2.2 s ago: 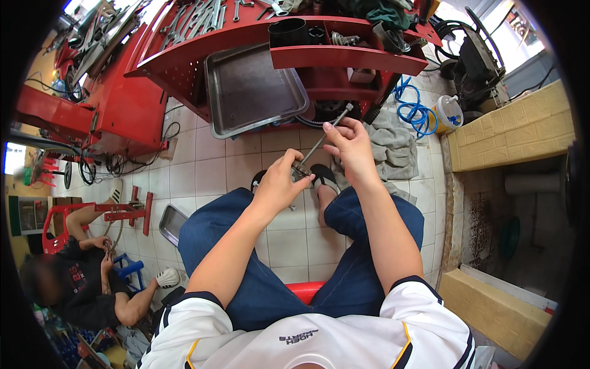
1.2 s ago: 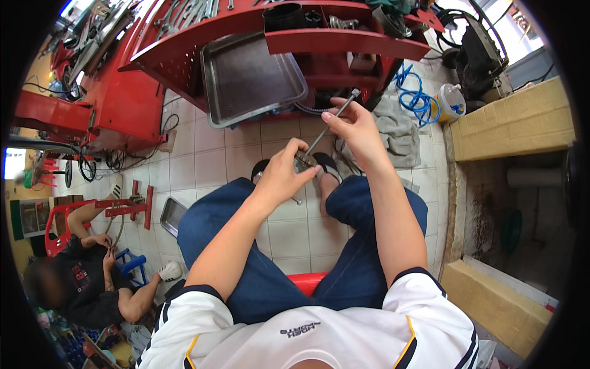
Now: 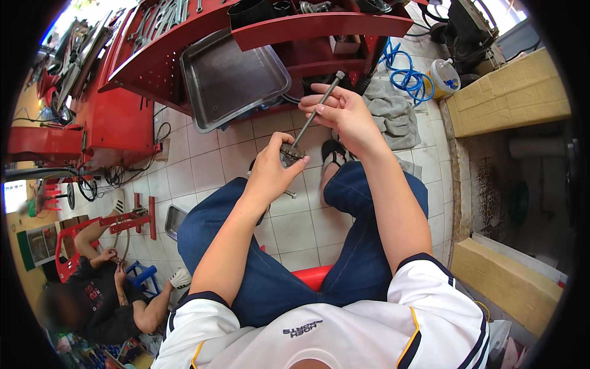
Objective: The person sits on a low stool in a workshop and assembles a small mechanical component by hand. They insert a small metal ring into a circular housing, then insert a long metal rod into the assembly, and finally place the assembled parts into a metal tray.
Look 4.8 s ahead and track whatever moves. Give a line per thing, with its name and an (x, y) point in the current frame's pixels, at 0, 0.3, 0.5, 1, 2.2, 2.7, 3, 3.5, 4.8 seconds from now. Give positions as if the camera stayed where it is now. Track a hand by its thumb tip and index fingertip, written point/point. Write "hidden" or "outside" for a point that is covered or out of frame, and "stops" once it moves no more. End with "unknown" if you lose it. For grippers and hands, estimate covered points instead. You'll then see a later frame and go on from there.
dark metal hub housing: (289, 161) (290, 167) (294, 169) (291, 175) (250, 77) (232, 86) stops
long steel axle bolt: (317, 110) (317, 116) (323, 117) (322, 115) (336, 108) (331, 106) (315, 103) (295, 105) (304, 106)
left hand: (307, 159)/(290, 144) (312, 166)/(295, 152) (316, 170)/(299, 155) (316, 170)/(305, 158) (265, 84)/(255, 68) (215, 93)/(210, 86) (212, 111)/(212, 102) (239, 114)/(245, 104) (251, 115)/(253, 108)
right hand: (316, 100)/(314, 90) (314, 108)/(318, 94) (320, 102)/(317, 90) (327, 101)/(324, 94) (343, 93)/(340, 89) (340, 91)/(337, 87) (330, 89)/(329, 85) (311, 101)/(315, 93) (316, 100)/(324, 101)

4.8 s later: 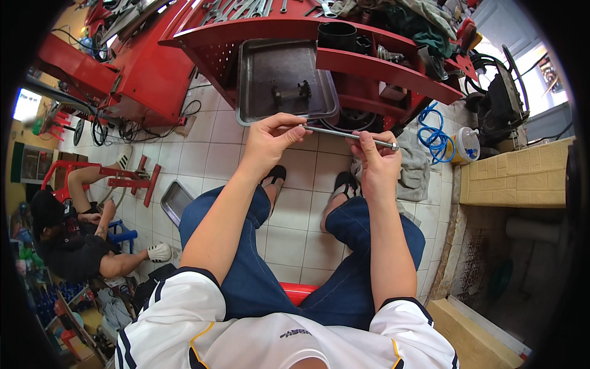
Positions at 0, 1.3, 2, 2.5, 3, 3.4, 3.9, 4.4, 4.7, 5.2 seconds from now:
long steel axle bolt: (350, 137) (284, 144) (283, 149) (283, 150) (282, 149) (286, 145) stops
small steel nut: (304, 126) (256, 106) (261, 107) (263, 109) (264, 108) (270, 105) (269, 106) stops
left hand: (302, 126)/(304, 121) (251, 102)/(268, 96) (249, 104)/(271, 106) (251, 105)/(273, 106) (249, 103)/(273, 107) (257, 103)/(285, 118) (257, 105)/(276, 130) stops
right hand: (363, 135)/(368, 138) (316, 151)/(307, 189) (306, 158)/(297, 194) (304, 160)/(296, 196) (294, 166)/(291, 186) (291, 173)/(299, 178) (291, 173)/(298, 181) stops

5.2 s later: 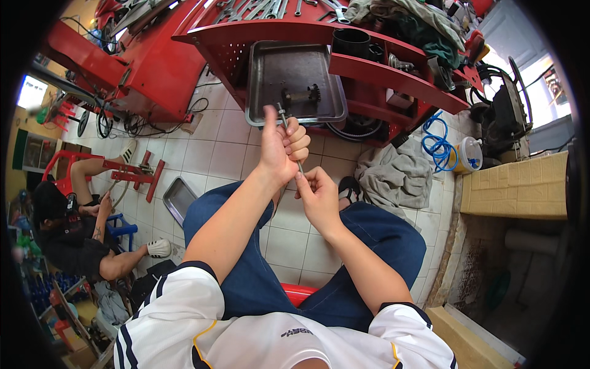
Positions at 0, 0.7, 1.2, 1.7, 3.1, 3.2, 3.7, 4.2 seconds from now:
long steel axle bolt: (293, 147) (294, 143) (295, 141) (294, 142) (350, 158) (348, 155) (348, 157) (356, 162)
small steel nut: (281, 112) (289, 112) (290, 112) (289, 113) (365, 140) (365, 135) (362, 139) (372, 146)
left hand: (269, 109)/(287, 134) (283, 111)/(286, 143) (276, 108)/(287, 143) (274, 109)/(288, 143) (343, 162)/(341, 180) (342, 157)/(342, 176) (341, 162)/(339, 181) (350, 165)/(346, 185)
right hand: (297, 176)/(302, 185) (299, 172)/(300, 182) (298, 172)/(299, 181) (295, 175)/(295, 180) (404, 132)/(378, 120) (407, 136)/(386, 125) (403, 134)/(379, 125) (414, 146)/(391, 133)

